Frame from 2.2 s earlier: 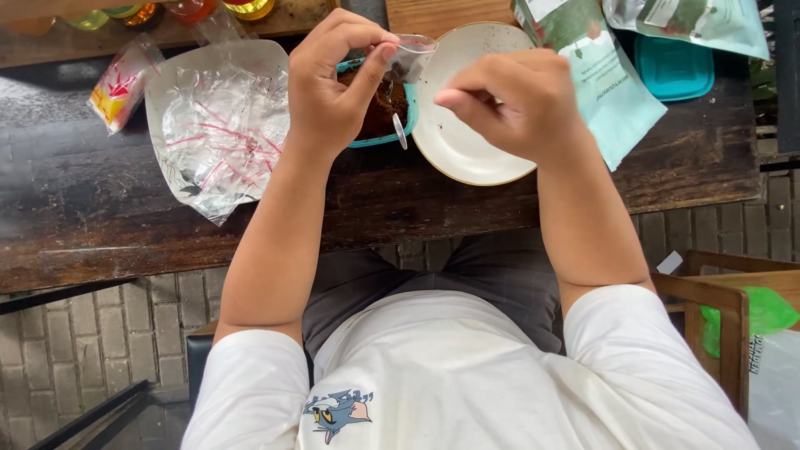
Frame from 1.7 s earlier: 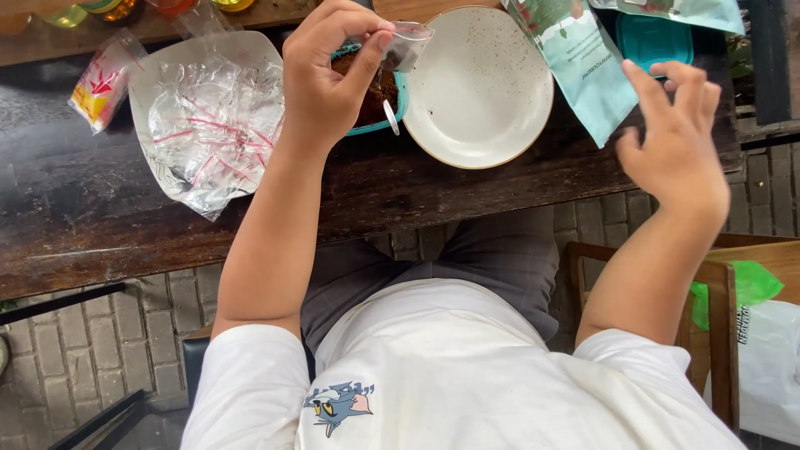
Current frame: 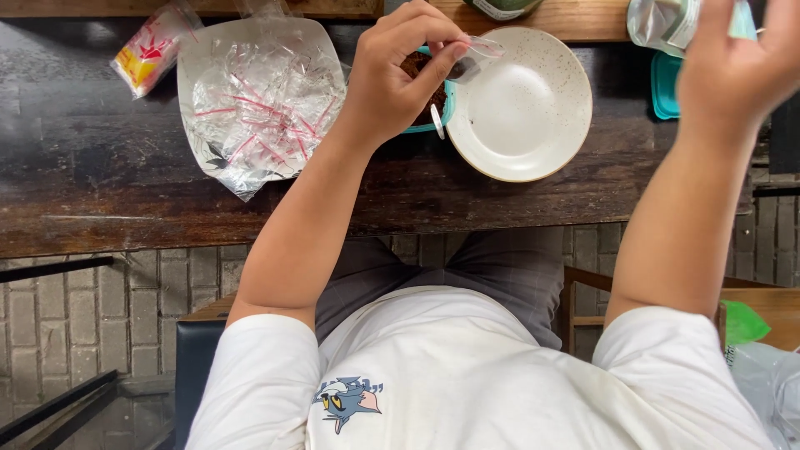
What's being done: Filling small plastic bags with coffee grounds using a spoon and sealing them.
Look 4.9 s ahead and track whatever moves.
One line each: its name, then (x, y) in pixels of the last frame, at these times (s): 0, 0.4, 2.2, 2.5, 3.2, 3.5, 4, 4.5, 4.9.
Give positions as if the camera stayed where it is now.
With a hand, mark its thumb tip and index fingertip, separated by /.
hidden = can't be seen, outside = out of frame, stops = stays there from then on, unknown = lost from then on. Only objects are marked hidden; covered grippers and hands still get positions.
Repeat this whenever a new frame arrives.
green coffee pouch: (669, 25) (702, 44) outside stops
left hand: (464, 43)/(466, 48) (470, 47)/(470, 54) (464, 39)/(467, 43) (463, 38)/(463, 41) (467, 35)/(470, 34) (462, 30)/(467, 26) (472, 49)/(473, 51) (478, 53)/(476, 55) (466, 42)/(466, 45)

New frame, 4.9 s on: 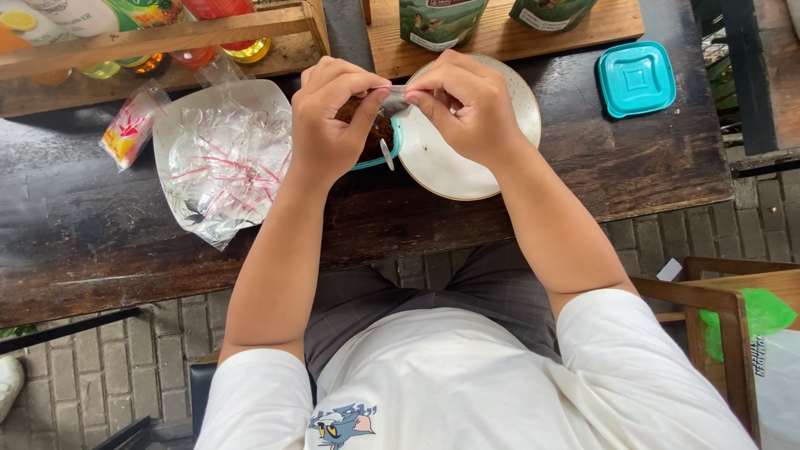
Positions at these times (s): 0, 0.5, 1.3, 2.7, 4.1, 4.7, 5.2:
left hand: (385, 86)/(386, 88) (392, 97)/(385, 96) (396, 90)/(399, 89) (404, 113)/(395, 108) (409, 110)/(402, 94) (413, 116)/(405, 103) (413, 117)/(386, 121)
right hand: (407, 92)/(411, 98) (416, 81)/(415, 87) (410, 92)/(410, 80) (414, 83)/(406, 79) (423, 85)/(418, 86) stops

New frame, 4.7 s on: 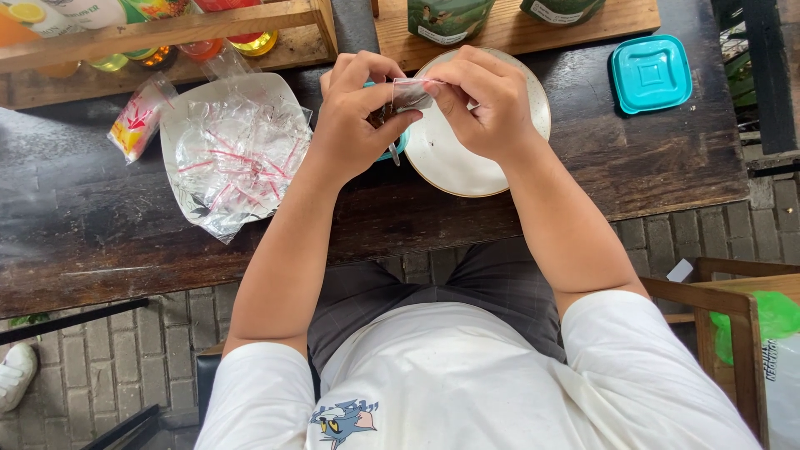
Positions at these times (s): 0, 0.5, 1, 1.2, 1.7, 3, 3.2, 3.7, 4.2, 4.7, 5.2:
small clear zip bag: (410, 95) (413, 92) (408, 96) (405, 100) (408, 96) (405, 103) (404, 103) (473, 61) (479, 63) (474, 73) (474, 73)
left hand: (420, 110)/(412, 97) (421, 111)/(394, 115) (425, 113)/(418, 96) (424, 109)/(416, 102) (423, 110)/(405, 105) (427, 111)/(413, 103) (427, 112)/(414, 98) (371, 68)/(373, 79) (340, 58)/(345, 67) (323, 47)/(337, 41) (218, 47)/(240, 106)
right hand: (431, 81)/(426, 85) (432, 76)/(426, 80) (428, 82)/(423, 83) (426, 87)/(421, 87) (430, 82)/(422, 83) (426, 89)/(421, 91) (427, 86)/(423, 91) (487, 39)/(484, 48) (498, 45)/(498, 47) (507, 17)/(527, 35) (494, 37)/(491, 58)

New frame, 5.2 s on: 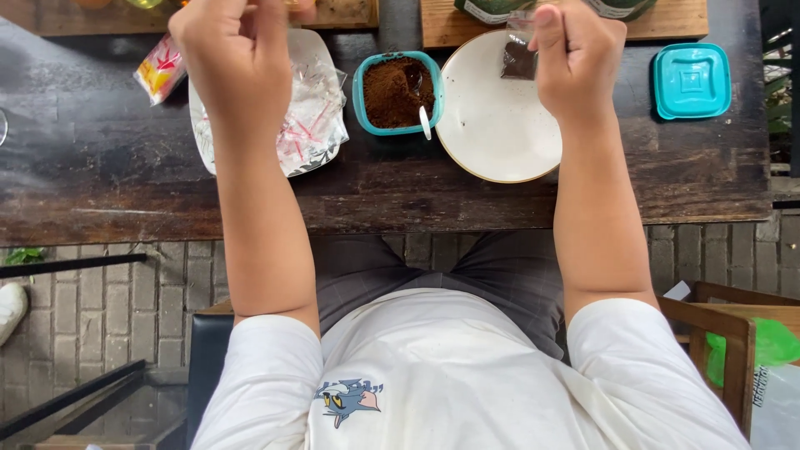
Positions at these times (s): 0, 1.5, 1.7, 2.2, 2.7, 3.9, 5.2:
small clear zip bag: hidden (316, 42) (395, 22) (447, 53) (444, 52) (421, 41) (416, 37)
left hand: outside/(282, 53) (288, 41)/(296, 23) (369, 15)/outside (454, 87)/outside (451, 77)/(460, 17) (441, 72)/(440, 20) (442, 61)/(439, 9)
right hand: (548, 16)/(537, 41) (492, 33)/(473, 22) (443, 33)/(441, 1) (466, 41)/(460, 59) (457, 51)/(442, 66) unknown

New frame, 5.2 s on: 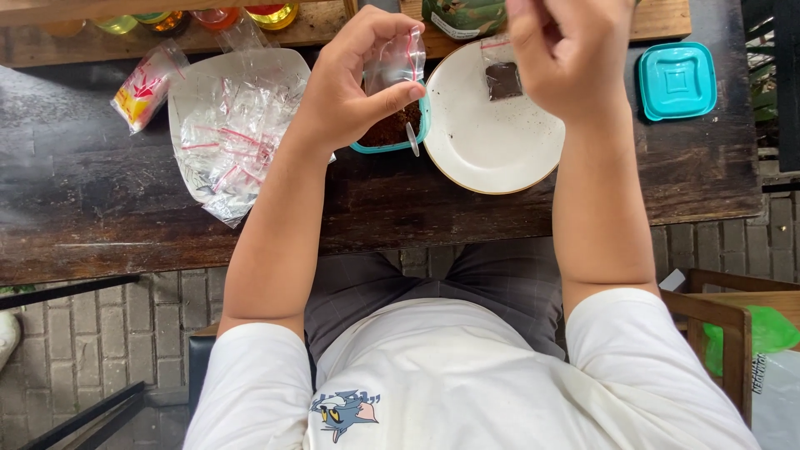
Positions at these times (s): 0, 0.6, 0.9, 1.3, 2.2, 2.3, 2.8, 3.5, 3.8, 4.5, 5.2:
small clear zip bag: (396, 60) (375, 45) (372, 45) (371, 45) (366, 44) (369, 43) (351, 36) (352, 66) (362, 74) (379, 85) (380, 89)
metal spoon: (409, 127) (409, 127) (406, 126) (395, 111) (398, 107) (395, 107) (416, 81) (442, 49) (446, 44) (432, 60) (419, 75)
left hand: (424, 84)/(418, 31) (403, 63)/(382, 40) (397, 58)/(378, 44) (394, 56)/(377, 42) (390, 54)/(375, 38) (391, 53)/(376, 39) (373, 44)/(360, 34) (382, 79)/(370, 43) (390, 86)/(379, 50) (403, 104)/(397, 62) (400, 99)/(397, 58)
right hand: (507, 2)/(489, 15) (419, 157)/(422, 139) (424, 144)/(403, 143) (411, 114)/(401, 115) (408, 105)/(407, 102) (404, 107)/(400, 104) (431, 64)/(422, 75) (475, 24)/(453, 41) (490, 19)/(463, 34) (456, 49)/(440, 56) (449, 69)/(427, 77)

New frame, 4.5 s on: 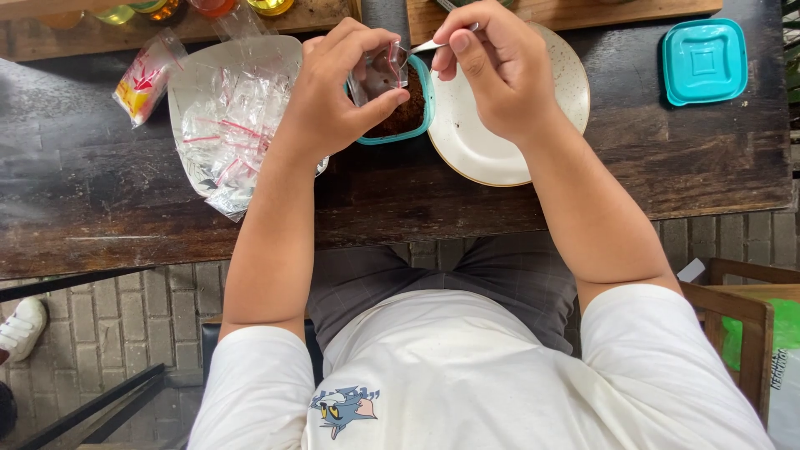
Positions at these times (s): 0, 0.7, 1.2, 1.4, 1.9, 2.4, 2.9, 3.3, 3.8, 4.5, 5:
small clear zip bag: (379, 72) (380, 77) (381, 89) (379, 89) (366, 63) (370, 47) (383, 51) (378, 56) (373, 55) (353, 46) (346, 47)
metal spoon: (431, 45) (417, 62) (419, 51) (421, 49) (452, 24) (444, 33) (439, 44) (432, 52) (429, 59) (416, 56) (429, 56)
left hand: (404, 92)/(397, 47) (401, 87)/(397, 42) (379, 74)/(377, 57) (367, 68)/(365, 74) (348, 41)/(350, 48) (347, 27)/(359, 25) (395, 56)/(388, 39) (415, 74)/(384, 39) (406, 71)/(386, 17) (382, 60)/(363, 11) (374, 58)/(358, 22)
right hand: (458, 32)/(442, 40) (451, 54)/(427, 63) (459, 40)/(435, 44) (465, 38)/(441, 41) (513, 7)/(489, 30) (493, 12)/(464, 19) (479, 26)/(454, 34) (469, 36)/(447, 44) (461, 44)/(440, 53) (431, 47)/(422, 51) (446, 31)/(433, 45)

